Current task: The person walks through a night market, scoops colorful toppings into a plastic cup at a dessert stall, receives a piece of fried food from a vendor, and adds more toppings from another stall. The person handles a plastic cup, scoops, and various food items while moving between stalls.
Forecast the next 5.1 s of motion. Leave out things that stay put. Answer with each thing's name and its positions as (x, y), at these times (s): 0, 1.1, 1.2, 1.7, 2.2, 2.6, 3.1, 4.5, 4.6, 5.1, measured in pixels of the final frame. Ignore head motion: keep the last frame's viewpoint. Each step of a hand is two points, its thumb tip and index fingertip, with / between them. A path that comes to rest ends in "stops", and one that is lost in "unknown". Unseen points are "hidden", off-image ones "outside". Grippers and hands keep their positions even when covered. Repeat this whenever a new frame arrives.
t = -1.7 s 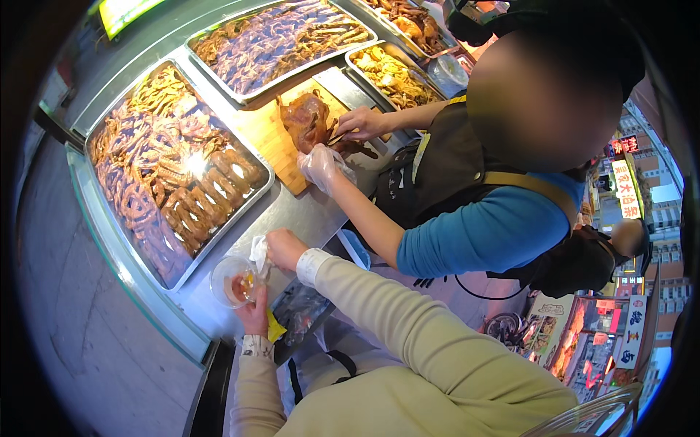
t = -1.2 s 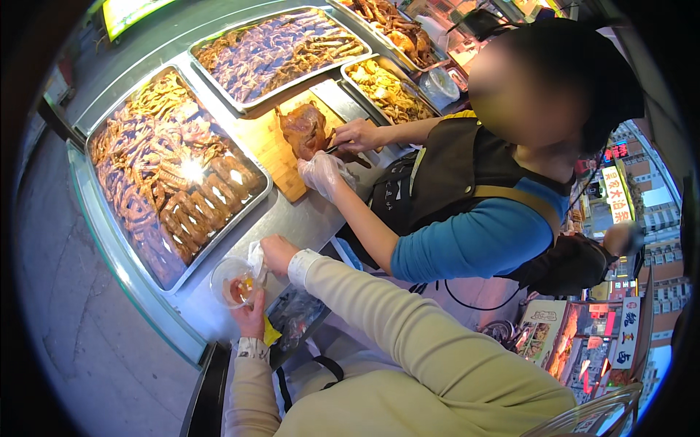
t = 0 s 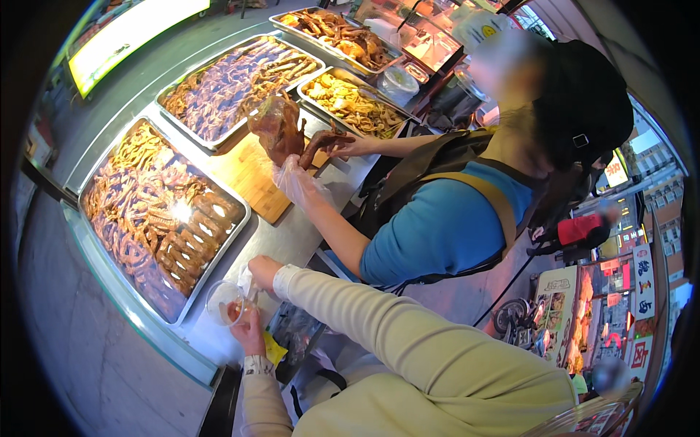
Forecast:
clear plastic cup: (227, 304) (226, 299) (229, 295) (229, 294) (225, 292) (221, 293) (219, 291) (266, 329) (270, 333) (313, 362)
crumpled white tissue: (247, 282) (240, 269) (237, 256) (242, 260) stops
left hand: (252, 310)/(232, 302) (253, 306)/(230, 298) (253, 305)/(232, 297) (253, 302)/(232, 295) (250, 303)/(223, 292) (246, 303)/(223, 292) (242, 300)/(217, 289) (295, 348)/(273, 323) (302, 354)/(278, 326) (346, 392)/(312, 342)
right hand: (259, 282)/(257, 277) (248, 266)/(253, 265) (249, 259)/(256, 262) (340, 317)/(337, 311) (377, 355)/(380, 355) (381, 362)/(380, 358) (398, 366)/(395, 362) (402, 362)/(400, 356) (401, 367)/(397, 359) (395, 363)/(389, 353)

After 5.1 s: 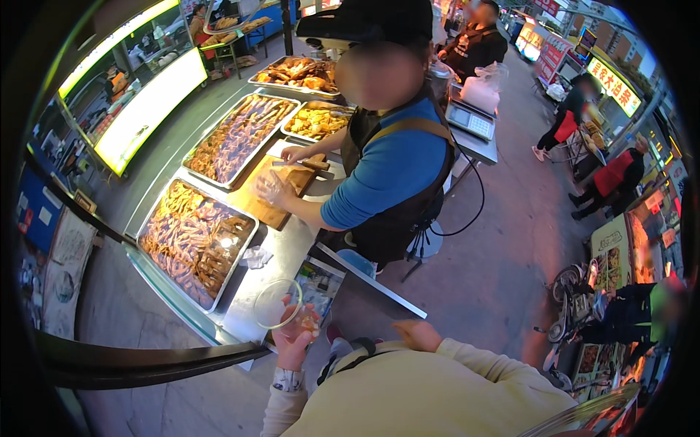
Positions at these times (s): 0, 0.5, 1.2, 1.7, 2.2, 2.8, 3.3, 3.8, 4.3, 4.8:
clear plastic cup: (284, 307) (322, 300) (375, 303) (437, 316) (461, 329) (470, 326) (547, 299) (550, 245) (555, 207) (541, 196)
left hand: (308, 332)/(290, 296) (312, 331)/(325, 295) (362, 332)/(375, 295) (429, 350)/(437, 302) (449, 364)/(462, 316) (464, 351)/(475, 316) (548, 313)/(545, 289) (554, 267)/(550, 235) (562, 224)/(553, 197) (552, 206)/(534, 186)
right hand: (398, 333)/(394, 325) (403, 326)/(397, 317) (409, 326)/(411, 323) (420, 344)/(422, 330) (431, 356)/(431, 345) (440, 367)/(444, 356) (507, 352)/(507, 347) (522, 320)/(522, 317) (539, 261)/(539, 257) (533, 222)/(531, 222)

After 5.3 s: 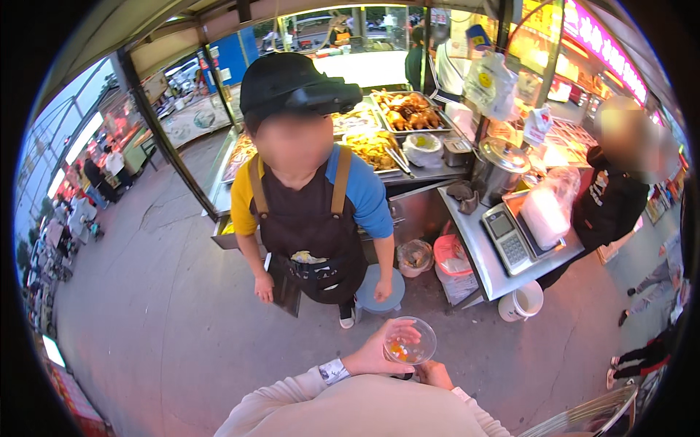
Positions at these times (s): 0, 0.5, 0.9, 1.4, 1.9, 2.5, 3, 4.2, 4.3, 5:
clear plastic cup: (409, 342) (420, 310) (427, 304) (408, 272) (405, 259) (424, 249) (431, 251) (494, 274) (502, 277) (576, 327)
left hand: (408, 372)/(413, 324) (429, 339)/(420, 288) (436, 333)/(425, 283) (425, 295)/(401, 254) (420, 280)/(399, 241) (435, 270)/(421, 236) (439, 273)/(428, 236) (497, 297)/(495, 257) (504, 301)/(503, 260) (574, 347)/(579, 309)
right hand: (416, 372)/(412, 364) (436, 376)/(438, 376) (459, 347)/(462, 346) (453, 189)/(462, 174) (434, 194)/(439, 180) (440, 276)/(439, 262) (438, 270)/(437, 256) (504, 293)/(512, 289) (512, 297)/(519, 293) (589, 344)/(597, 344)

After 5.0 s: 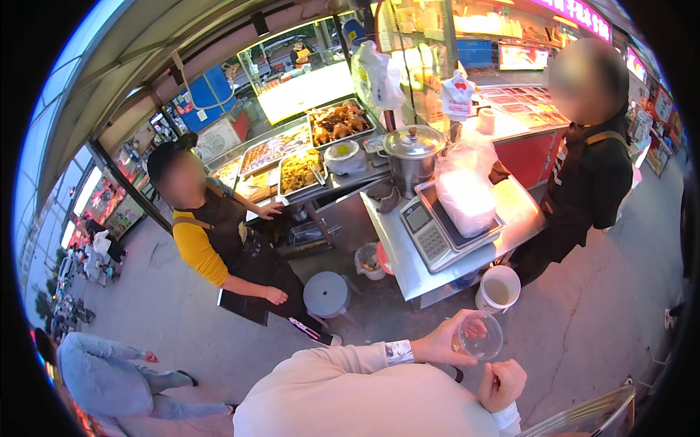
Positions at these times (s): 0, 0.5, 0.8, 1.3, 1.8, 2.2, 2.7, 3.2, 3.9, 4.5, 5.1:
clear plastic cup: (477, 336) (516, 290) (555, 238) (605, 260) (648, 251) (655, 238) (666, 214) (668, 200) (672, 176) (665, 163) (668, 151)
left hand: (472, 364)/(484, 314) (517, 318)/(520, 268) (560, 263)/(558, 220) (603, 275)/(607, 247) (647, 262)/(648, 241) (656, 245)/(654, 232) (667, 220)/(665, 210) (671, 205)/(667, 199) (672, 178)/(671, 173) (667, 166)/(663, 161) (669, 153)/(666, 150)
right hand: (484, 365)/(492, 368) (535, 341)/(541, 332) (571, 299)/(577, 286) (618, 272)/(624, 257) (655, 258)/(658, 246) (662, 233)/(663, 229) (671, 208)/(672, 204) (677, 190)/(677, 184) (673, 170)/(673, 168) (672, 158)/(672, 156) (670, 147)/(670, 145)

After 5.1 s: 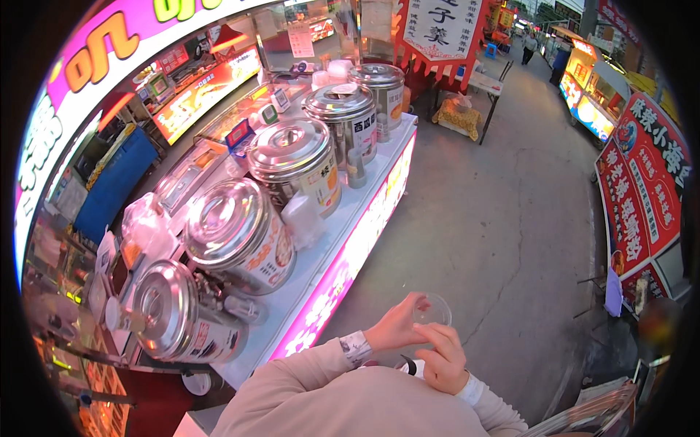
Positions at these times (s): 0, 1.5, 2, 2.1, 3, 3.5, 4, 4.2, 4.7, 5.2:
clear plastic cup: (430, 314) (470, 103) (438, 83) (426, 80) (331, 42) (298, 55) (264, 65) (257, 68) (228, 84) (206, 104)
red-edged white hanging banner: (440, 26) (445, 21) (406, 28) (406, 28) hidden hidden hidden hidden hidden hidden
red-edged white hanging banner: hidden hidden hidden hidden (236, 29) (236, 29) (236, 29) (234, 27) (208, 44) hidden
left hand: (431, 335)/(425, 296) (477, 106)/(467, 99) (445, 84)/(431, 84) (434, 80)/(420, 81) (338, 44)/(327, 40) (304, 54)/(293, 56) (269, 62)/(260, 67) (260, 65)/(254, 71) (231, 80)/(227, 87) (206, 102)/(205, 105)
right hand: (427, 353)/(422, 351) (457, 47)/(469, 36) (443, 63)/(439, 63) (431, 60)/(428, 60) (365, 73)/(366, 75) (289, 41)/(288, 41) (247, 43)/(243, 43) (234, 42)/(227, 44) (203, 49)/(198, 48) (185, 103)/(183, 104)

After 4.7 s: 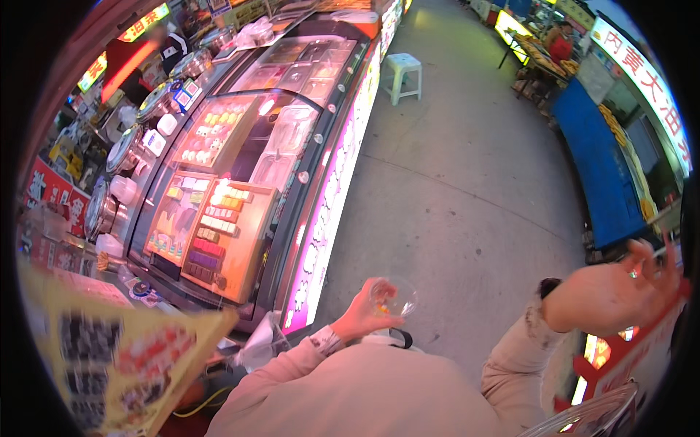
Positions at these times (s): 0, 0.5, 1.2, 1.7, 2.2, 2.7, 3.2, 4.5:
clear plastic cup: (392, 299) (360, 162) (332, 94) (322, 88) (321, 80) (319, 90) (316, 91) (298, 94)
red-edged white hanging banner: (643, 355) hidden hidden hidden hidden (298, 73) stops
long black serving spoon: hidden hidden hidden hidden (282, 114) (279, 115) (292, 117) (284, 80)
left hand: (399, 326)/(389, 285) (379, 178)/(350, 151) (348, 96)/(320, 92) (337, 85)/(310, 89) (335, 74)/(309, 85) (331, 83)/(308, 96) (327, 85)/(304, 97) (308, 89)/(287, 97)
right hand: (644, 295)/(664, 256) (397, 108)/(389, 97) (304, 105)/(300, 105) (295, 110)/(289, 113) (285, 107)/(286, 109) (290, 105)/(289, 106) (296, 108)/(296, 110) (296, 68)/(292, 67)

